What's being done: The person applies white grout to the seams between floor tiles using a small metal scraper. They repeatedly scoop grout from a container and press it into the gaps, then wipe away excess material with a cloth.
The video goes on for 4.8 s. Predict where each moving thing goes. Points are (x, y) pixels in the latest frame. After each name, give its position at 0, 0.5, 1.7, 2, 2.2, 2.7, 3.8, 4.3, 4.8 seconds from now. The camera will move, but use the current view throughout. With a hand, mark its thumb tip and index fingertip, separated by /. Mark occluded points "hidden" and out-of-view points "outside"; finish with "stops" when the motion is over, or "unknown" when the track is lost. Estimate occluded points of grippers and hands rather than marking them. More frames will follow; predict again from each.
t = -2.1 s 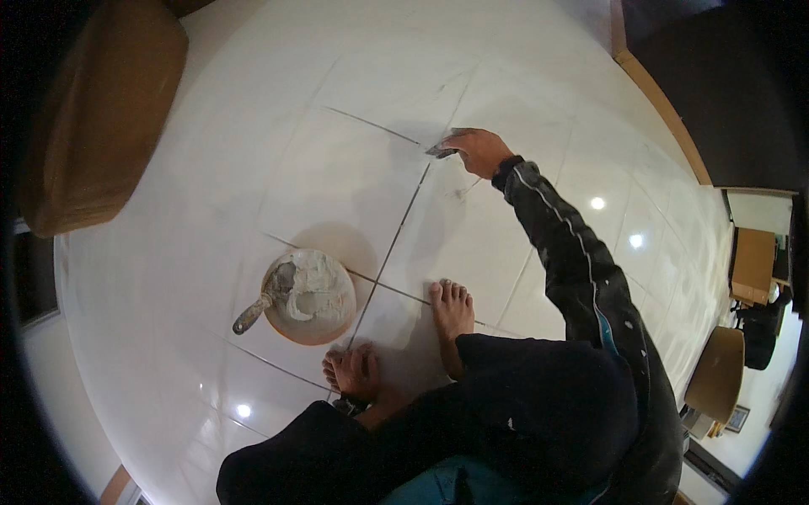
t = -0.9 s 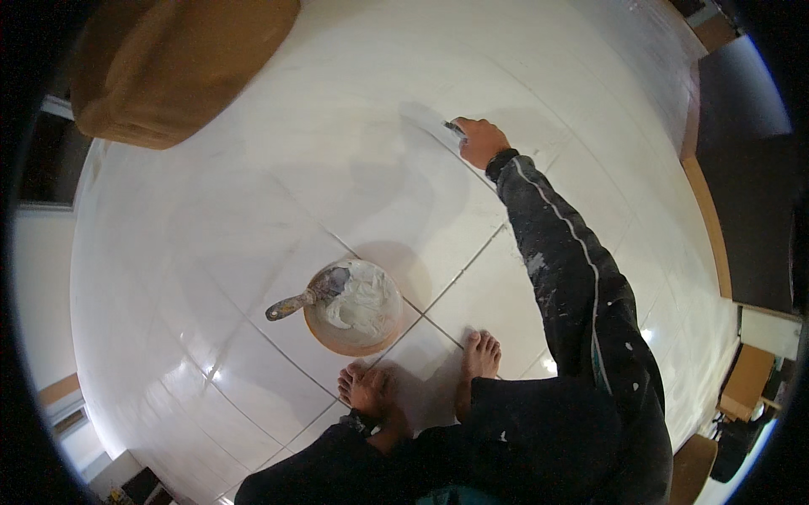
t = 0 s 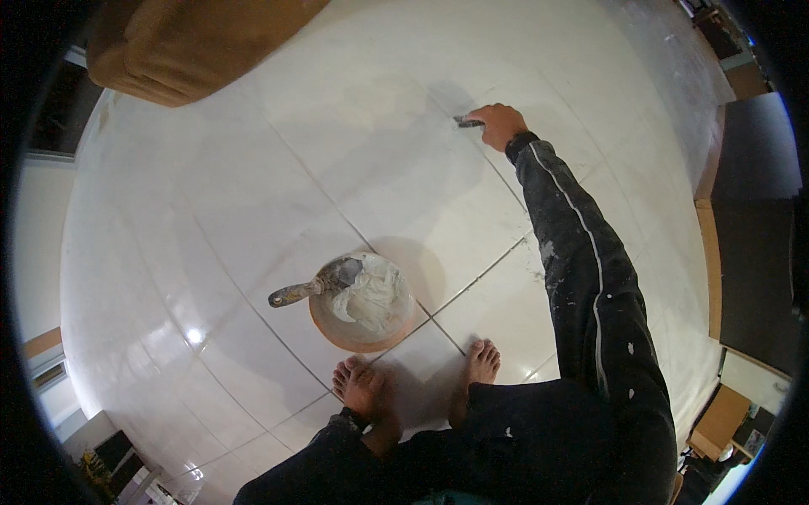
small metal scraper: (466, 121) (469, 154) (456, 148) (495, 192) (487, 151) (514, 135) (450, 181) (531, 157) (494, 209)
right hand: (488, 129)/(470, 117) (493, 156)/(473, 151) (480, 156)/(459, 147) (513, 191)/(493, 194) (507, 154)/(480, 154) (537, 138)/(516, 144) (469, 182)/(450, 187) (549, 162)/(529, 158) (505, 229)/(492, 213)

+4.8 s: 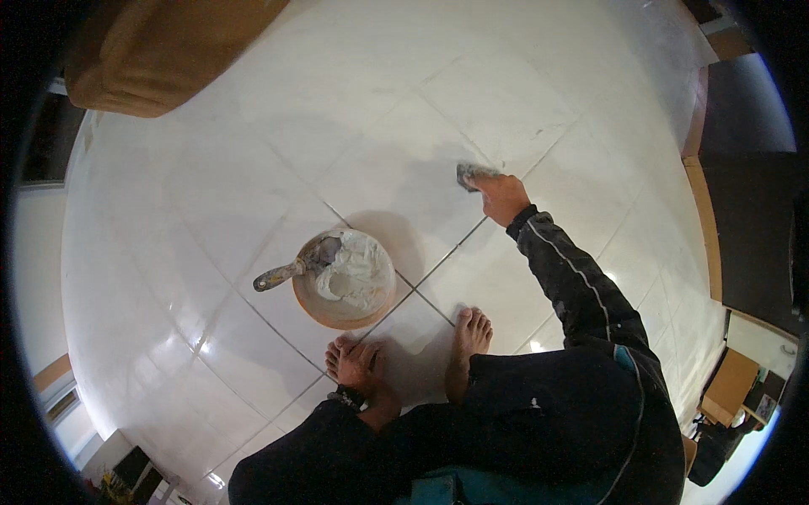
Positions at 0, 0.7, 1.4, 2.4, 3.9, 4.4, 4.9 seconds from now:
small metal scraper: (473, 177) (518, 156) (496, 188) (523, 213) (475, 179) (556, 177) (513, 185)
right hand: (486, 196)/(471, 181) (533, 157)/(526, 163) (508, 200)/(490, 185) (545, 215)/(528, 209) (497, 185)/(478, 188) (572, 191)/(556, 178) (520, 208)/(518, 190)

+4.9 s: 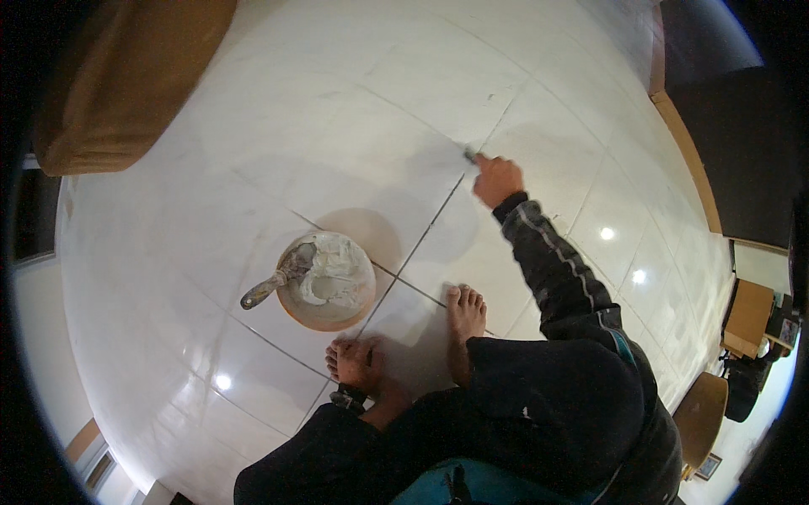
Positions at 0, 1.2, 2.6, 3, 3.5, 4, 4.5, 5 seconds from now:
small metal scraper: (473, 157) (534, 97) (516, 142) (538, 105) (510, 102) (525, 93) (507, 109) (539, 111)
right hand: (484, 177)/(479, 160) (548, 106)/(540, 96) (534, 146)/(519, 140) (547, 114)/(539, 101) (523, 115)/(511, 103) (540, 100)/(526, 92) (522, 118)/(506, 105) (541, 126)/(541, 112)

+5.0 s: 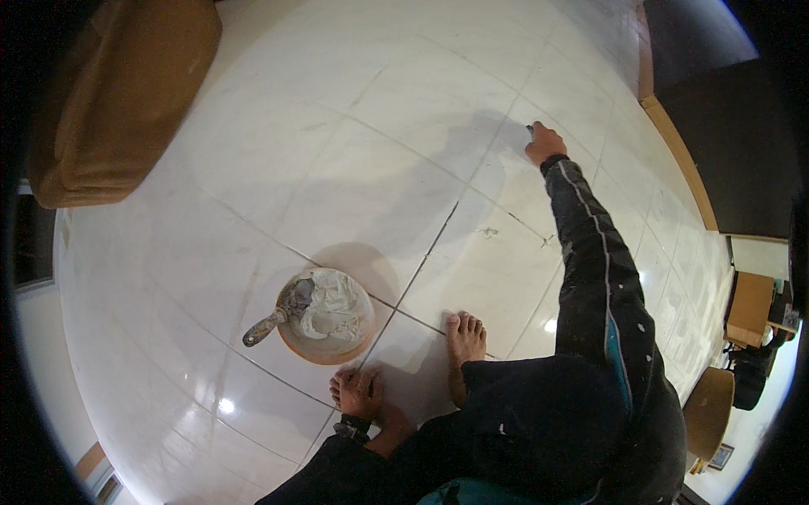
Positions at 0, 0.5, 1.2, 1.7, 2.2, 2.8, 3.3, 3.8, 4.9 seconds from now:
small metal scraper: (530, 129) (490, 132) (521, 190) (492, 172) (489, 143) (507, 186) (560, 147) (514, 200) (554, 238)
right hand: (533, 144)/(532, 129) (502, 144)/(491, 126) (536, 188)/(517, 184) (510, 179)/(484, 173) (504, 156)/(488, 139) (525, 187)/(503, 187) (561, 156)/(552, 142) (532, 203)/(513, 197) (553, 247)/(556, 240)

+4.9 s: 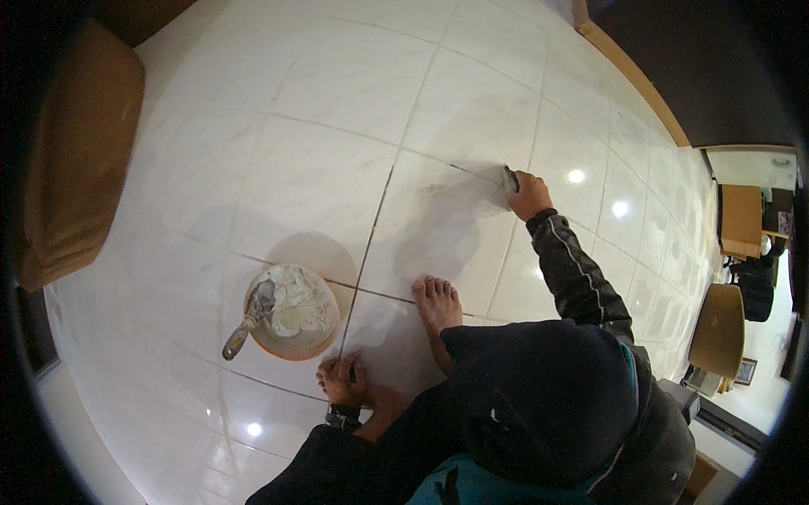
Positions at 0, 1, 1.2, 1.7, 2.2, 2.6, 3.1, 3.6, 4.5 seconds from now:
small metal scraper: (509, 181) (467, 206) (486, 175) (482, 195) (430, 147) (455, 162) (501, 212) (509, 171) (399, 184)
right hand: (511, 190)/(513, 183) (486, 208)/(468, 199) (498, 182)/(486, 174) (500, 203)/(483, 189) (454, 143)/(434, 143) (477, 160)/(458, 163) (520, 216)/(506, 208) (523, 179)/(516, 165) (429, 189)/(410, 184)

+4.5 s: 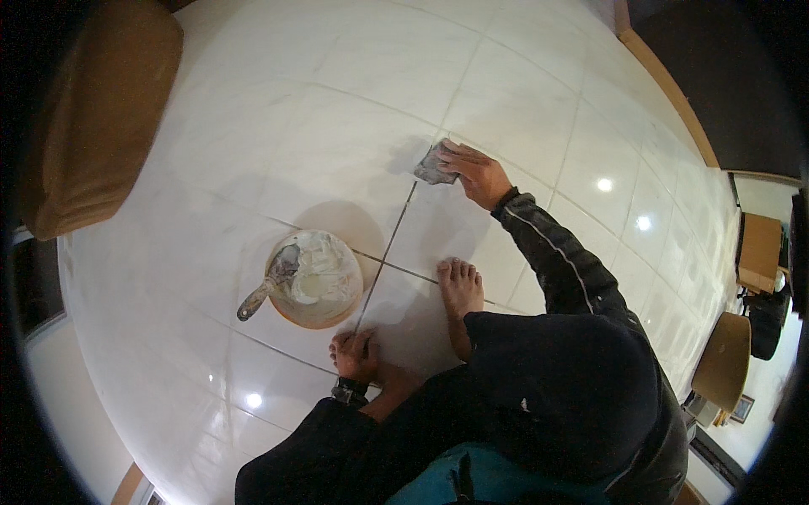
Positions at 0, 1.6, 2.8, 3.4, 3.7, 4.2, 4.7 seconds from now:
small metal scraper: (435, 164) (404, 217) (398, 223) (427, 242) (414, 177) (387, 246) (395, 203)
orange bowl of white grout: (313, 279) (313, 279) (314, 278) (288, 300) (256, 333) (251, 339) (251, 339)
left hand: (370, 344)/(371, 333) (377, 341)/(375, 330) (313, 332)/(307, 328) (293, 342)/(289, 337) (274, 368)/(275, 366) (287, 367)/(291, 359) (296, 387)/(295, 379)
right hand: (464, 173)/(446, 165) (428, 230)/(406, 214) (416, 240)/(396, 222) (444, 248)/(422, 245) (433, 201)/(417, 184) (406, 270)/(390, 260) (415, 228)/(400, 209)

